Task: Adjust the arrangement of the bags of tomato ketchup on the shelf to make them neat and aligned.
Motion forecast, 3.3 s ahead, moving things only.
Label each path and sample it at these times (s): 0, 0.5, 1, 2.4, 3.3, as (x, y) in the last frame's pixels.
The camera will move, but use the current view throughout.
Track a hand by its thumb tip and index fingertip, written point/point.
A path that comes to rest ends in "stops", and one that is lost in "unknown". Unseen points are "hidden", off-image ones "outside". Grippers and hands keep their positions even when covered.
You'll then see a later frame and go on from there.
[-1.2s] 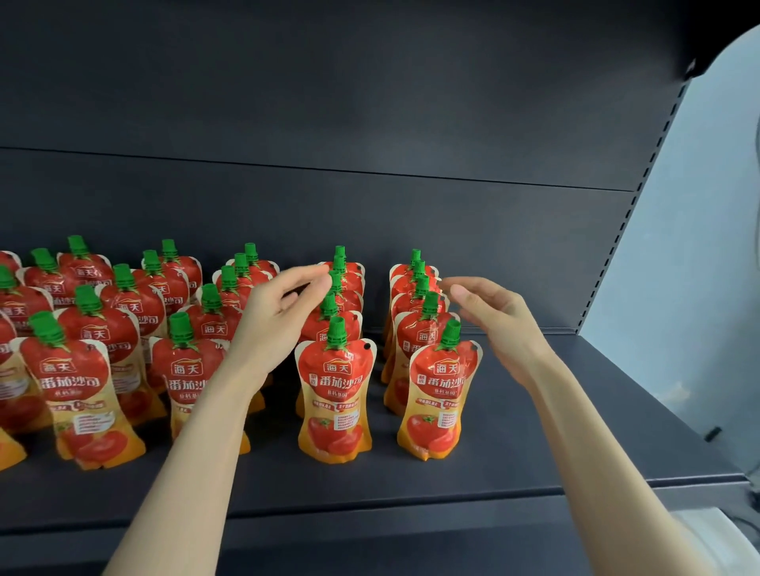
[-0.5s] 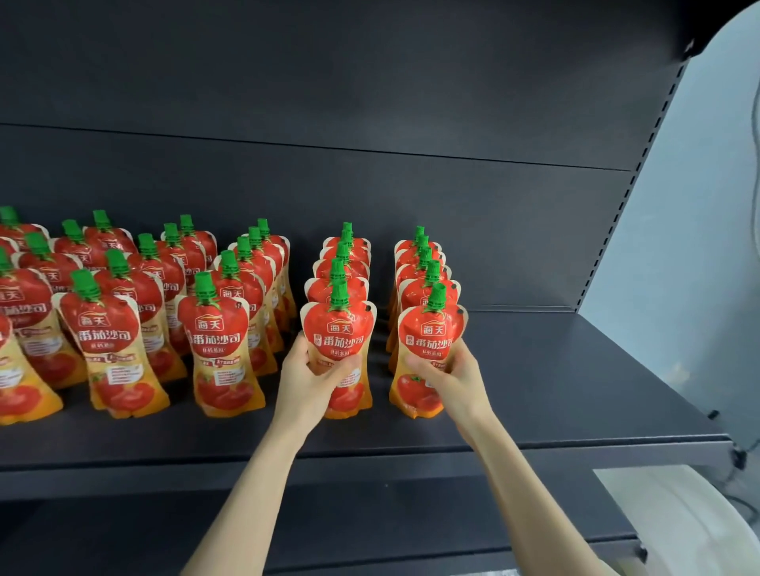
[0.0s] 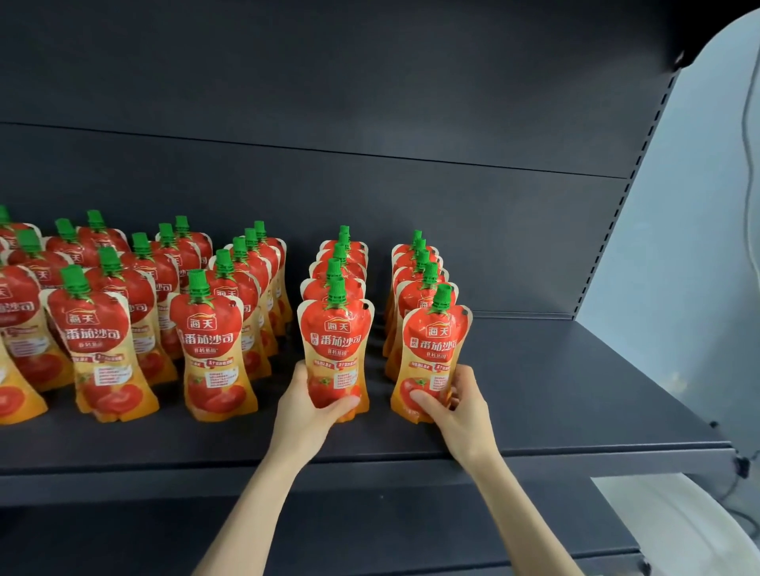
left hand: (359, 393)/(328, 356) (359, 393)/(324, 357) (357, 392)/(327, 357) (233, 396)/(180, 361) (220, 401)/(175, 366)
right hand: (413, 389)/(434, 370) (410, 384)/(433, 368) (411, 384)/(433, 367) (298, 391)/(362, 361) (304, 390)/(370, 361)

